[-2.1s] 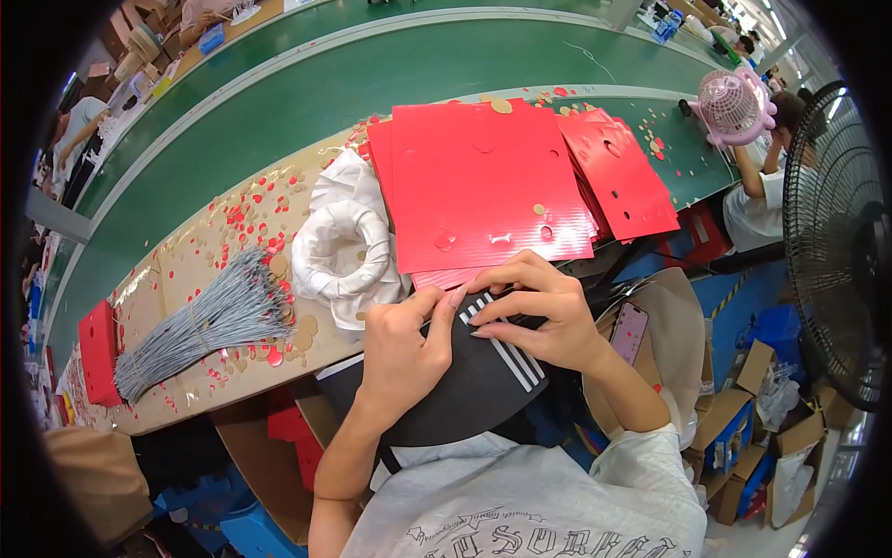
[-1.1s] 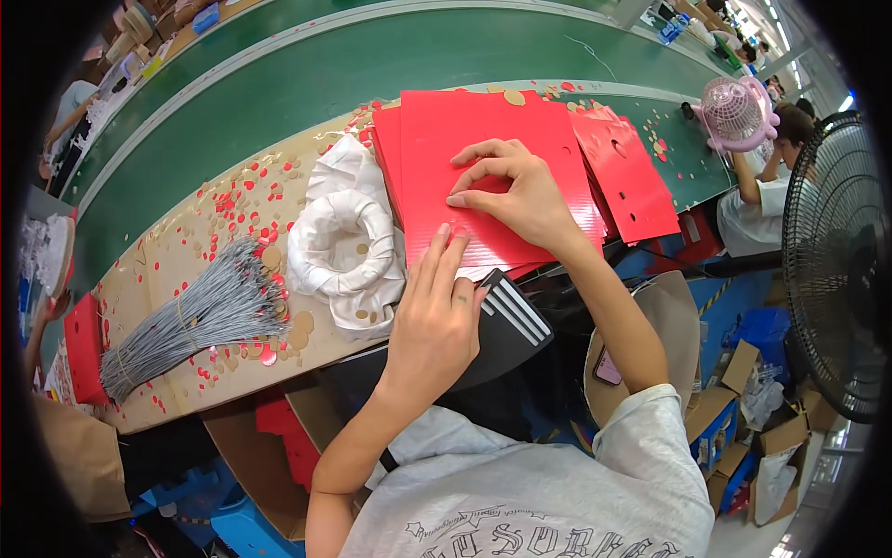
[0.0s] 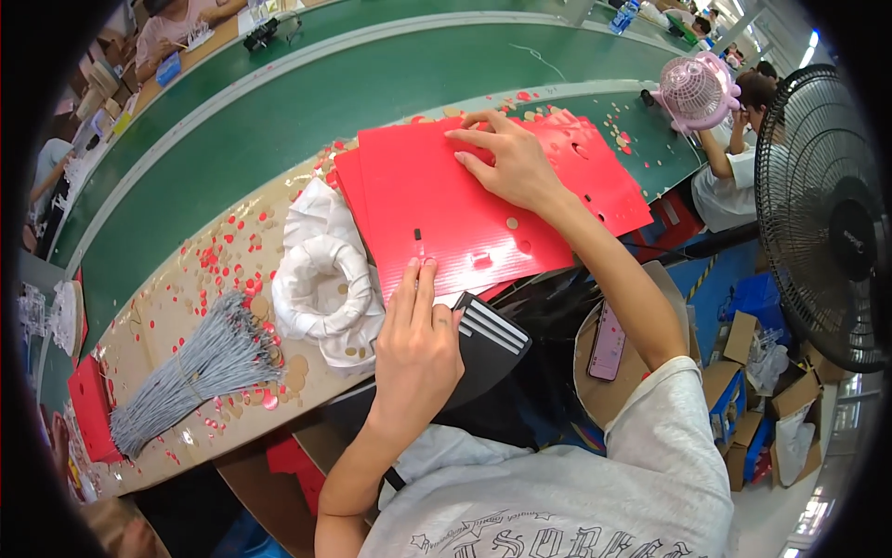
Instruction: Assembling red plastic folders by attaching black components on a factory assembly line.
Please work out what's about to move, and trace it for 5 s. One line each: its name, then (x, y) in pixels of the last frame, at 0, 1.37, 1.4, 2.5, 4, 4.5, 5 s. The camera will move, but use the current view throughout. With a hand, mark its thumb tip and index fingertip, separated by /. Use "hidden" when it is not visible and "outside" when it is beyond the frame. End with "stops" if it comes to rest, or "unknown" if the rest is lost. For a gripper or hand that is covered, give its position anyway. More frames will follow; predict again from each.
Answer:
black adhesive pad sheet with white stripes: (432, 374) (442, 386) (442, 390) (429, 398) (443, 378) (439, 378) (430, 379)
red punched folder sheet: (460, 202) (518, 124) (544, 107) (594, 174) stops
small black adhesive pad: (417, 234) (470, 145) (499, 127) (588, 196) (588, 196) (588, 196) hidden
left hand: (449, 315)/(436, 316) (429, 322)/(423, 335) (420, 332)/(417, 344) (422, 311)/(423, 319) (462, 311)/(440, 305) (460, 314)/(441, 309) (460, 313)/(444, 318)
right hand: (460, 159)/(446, 144) (508, 51)/(495, 22) (531, 38)/(520, 10) (473, 356)/(462, 342) (423, 237)/(423, 230) (450, 172)/(438, 150) (442, 145)/(429, 134)

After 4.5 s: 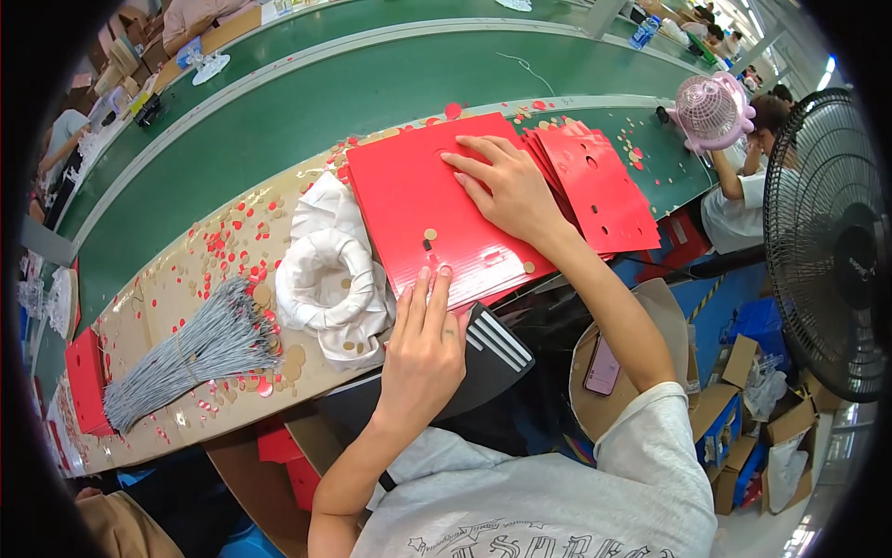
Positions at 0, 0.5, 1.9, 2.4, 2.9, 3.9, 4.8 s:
black adhesive pad sheet with white stripes: (435, 379) (426, 380) (448, 412) (440, 388) (430, 398) (436, 381) (435, 381)
red punched folder sheet: (449, 206) (449, 206) (586, 131) (612, 190) (612, 197) stops
small black adhesive pad: (426, 244) (426, 244) (565, 145) (600, 201) (595, 207) (595, 207) hidden
left hand: (460, 317)/(441, 311) (459, 317)/(444, 321) (417, 349)/(413, 365) (425, 300)/(419, 321) (438, 302)/(424, 329) (462, 315)/(445, 317) (465, 317)/(447, 318)
right hand: (460, 177)/(449, 154) (453, 150)/(441, 138) (578, 77)/(565, 51) (598, 142)/(590, 118) (480, 362)/(478, 350) (426, 238)/(427, 229) (445, 139)/(441, 107)

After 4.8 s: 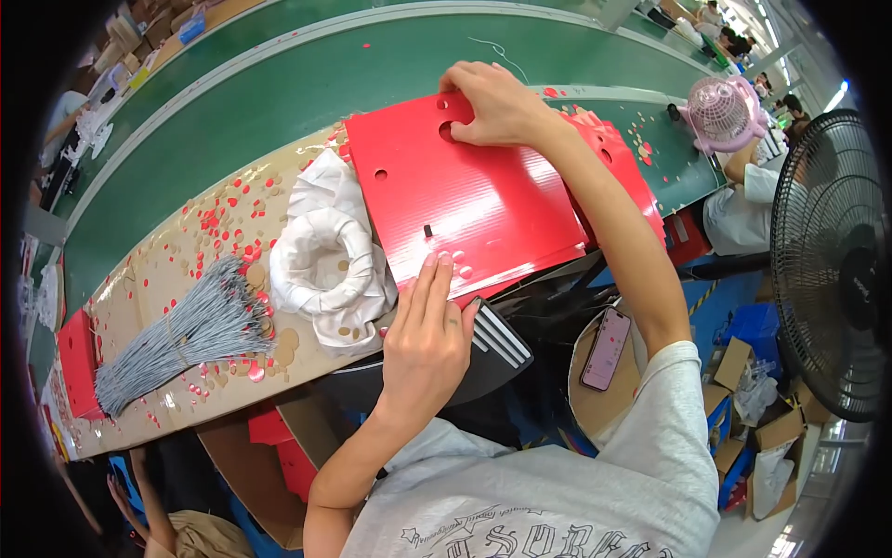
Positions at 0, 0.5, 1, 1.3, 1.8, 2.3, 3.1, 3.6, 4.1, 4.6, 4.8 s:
black adhesive pad sheet with white stripes: (432, 371) (434, 375) (435, 403) (437, 392) (435, 381) (430, 391) (425, 377) (425, 371) (420, 373) (420, 371) (457, 395)
red punched folder sheet: (467, 193) (472, 177) (626, 131) (608, 184) (622, 187) stops
red punched folder sheet: hidden hidden (461, 194) (461, 194) (461, 194) (461, 194) (461, 194) (461, 194) (461, 194) (478, 191) (523, 114)
small black adhesive pad: (428, 230) (424, 225) (619, 145) (589, 195) (609, 204) (609, 204) (609, 204) (609, 204) hidden hidden hidden
small black adhesive pad: hidden hidden hidden hidden hidden hidden (422, 230) (428, 233) (428, 233) (433, 232) (486, 139)
left hand: (465, 307)/(446, 306) (453, 302)/(440, 307) (405, 336)/(399, 352) (416, 308)/(399, 338) (421, 286)/(413, 304) (430, 293)/(418, 318) (460, 310)/(443, 309) (470, 309)/(445, 304) (469, 306)/(446, 305) (465, 306)/(445, 311) (459, 346)/(438, 354)
right hand: (451, 122)/(449, 89) (464, 99)/(465, 71) (621, 84)/(607, 57) (608, 150)/(595, 128) (480, 366)/(465, 348) (476, 366)/(485, 356) (428, 227)/(431, 219) (460, 160)/(456, 142) (454, 131)/(441, 90) (466, 109)/(462, 75) (541, 38)/(530, 6)

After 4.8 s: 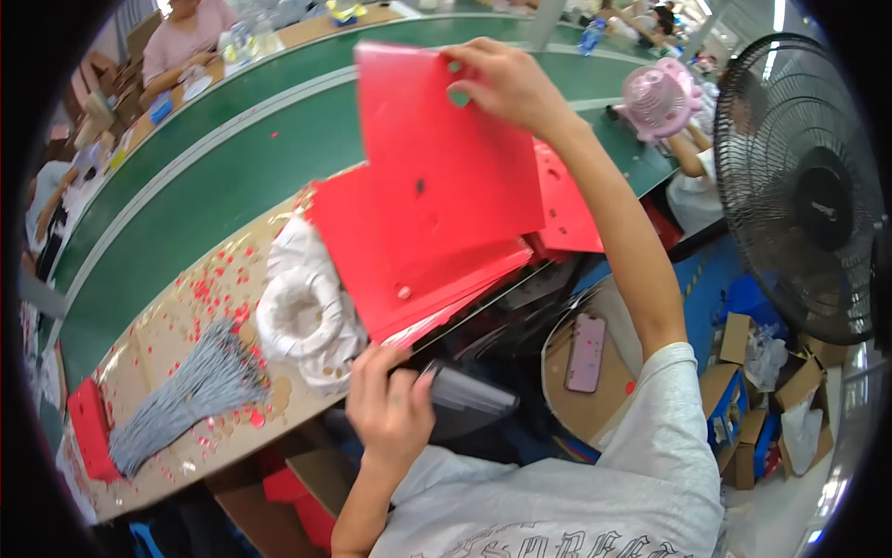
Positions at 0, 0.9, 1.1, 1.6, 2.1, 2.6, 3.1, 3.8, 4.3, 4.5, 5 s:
black adhesive pad sheet with white stripes: (432, 413) (410, 401) (412, 404) (407, 411) (407, 403) (407, 400) (407, 398) (403, 399) (412, 405) (418, 407) (423, 419)
red punched folder sheet: (449, 156) (565, 196) (565, 196) (565, 196) (565, 196) (565, 196) (565, 196) (565, 196) (565, 196) (565, 196) hidden
red punched folder sheet: (397, 265) (397, 265) (397, 265) (397, 265) (397, 265) (397, 265) (397, 265) (406, 227) (408, 209) (430, 181) (556, 198)
small black adhesive pad: (420, 186) (556, 222) (556, 222) (556, 222) (556, 222) (556, 222) (556, 222) hidden hidden hidden hidden
small black adhesive pad: hidden hidden hidden hidden (392, 269) (390, 267) (390, 267) (387, 264) (382, 261) (394, 232) (546, 208)
left hand: (426, 369)/(409, 378) (396, 323)/(390, 348) (399, 317)/(393, 348) (401, 322)/(395, 352) (423, 326)/(407, 334) (427, 328)/(412, 333) (429, 328)/(414, 334) (435, 325)/(415, 330) (429, 335)/(419, 334) (418, 335)/(417, 337) (401, 359)/(403, 366)
right hand: (458, 82)/(443, 55) (479, 323)/(448, 303) (461, 387)/(446, 378) (457, 395)/(456, 385) (400, 268)/(400, 260) (408, 230)/(397, 210) (413, 186)/(404, 167) (400, 171)/(383, 146) (397, 142)/(373, 119) (418, 106)/(393, 83) (552, 162)/(531, 146)

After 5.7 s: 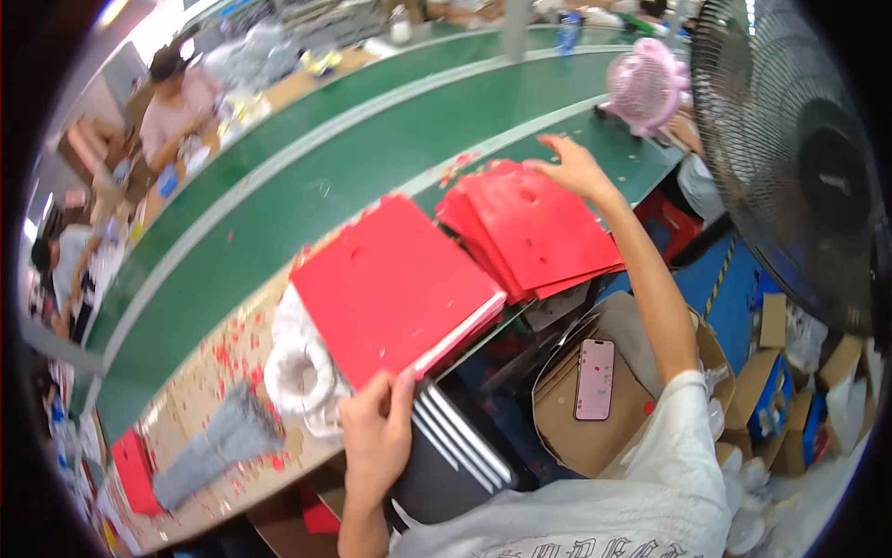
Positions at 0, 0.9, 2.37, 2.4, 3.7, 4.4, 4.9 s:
black adhesive pad sheet with white stripes: (429, 467) (385, 461) (391, 447) (391, 447) (395, 455) (374, 474) (375, 455)
red punched folder sheet: (541, 223) (519, 221) (519, 221) (519, 221) hidden hidden hidden
red punched folder sheet: (394, 286) (394, 286) (394, 286) (394, 286) (549, 212) (516, 232) (516, 232)
small black adhesive pad: hidden hidden (363, 331) (363, 331) (540, 230) (524, 240) (508, 251)
left hand: (407, 374)/(402, 395) (355, 368)/(362, 385) (413, 384)/(398, 390) (414, 384)/(399, 390) (361, 384)/(365, 398) (358, 376)/(363, 396) (360, 384)/(361, 403)
right hand: (525, 165)/(541, 136) (430, 449)/(410, 443) (368, 253)/(352, 233) (366, 248)/(348, 224) (514, 168)/(496, 142) (442, 444)/(437, 438) (424, 397)/(424, 388)

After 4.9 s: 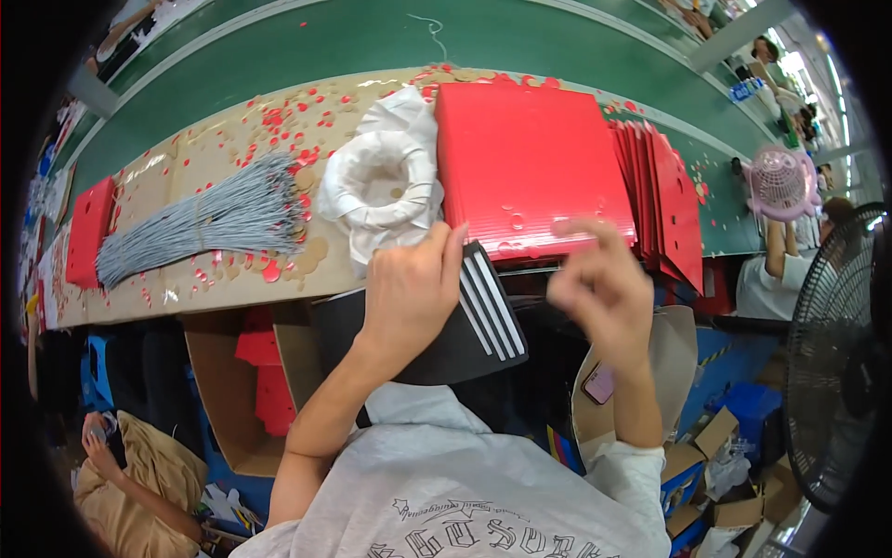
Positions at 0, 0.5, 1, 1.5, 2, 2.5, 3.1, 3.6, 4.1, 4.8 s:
black adhesive pad sheet with white stripes: (425, 324) (454, 345) (447, 336) (450, 333) (442, 333) (462, 357) (468, 342) (457, 328) (437, 339) (457, 330)
red punched folder sheet: (530, 160) (530, 160) (530, 160) (530, 160) (537, 172) (677, 120) (684, 215) stops
small black adhesive pad: hidden (507, 183) (499, 190) (503, 198) (504, 197) (655, 119) (671, 223) (683, 230) stops
left hand: (463, 236)/(445, 256) (521, 291)/(511, 279) (517, 276)/(496, 269) (519, 286)/(500, 275) (520, 284)/(497, 281) (467, 282)/(463, 288) (494, 243)/(481, 263) (488, 219)/(467, 250) (496, 226)/(474, 257) (493, 246)/(475, 262)
right hand: (549, 293)/(554, 284) (517, 182)/(515, 176) (506, 189)/(504, 175) (540, 133)/(536, 113) (537, 118)/(540, 82) (698, 57)/(706, 35) (686, 167)/(687, 141) (525, 364)/(520, 353) (514, 364)/(517, 354) (577, 249)/(577, 237)

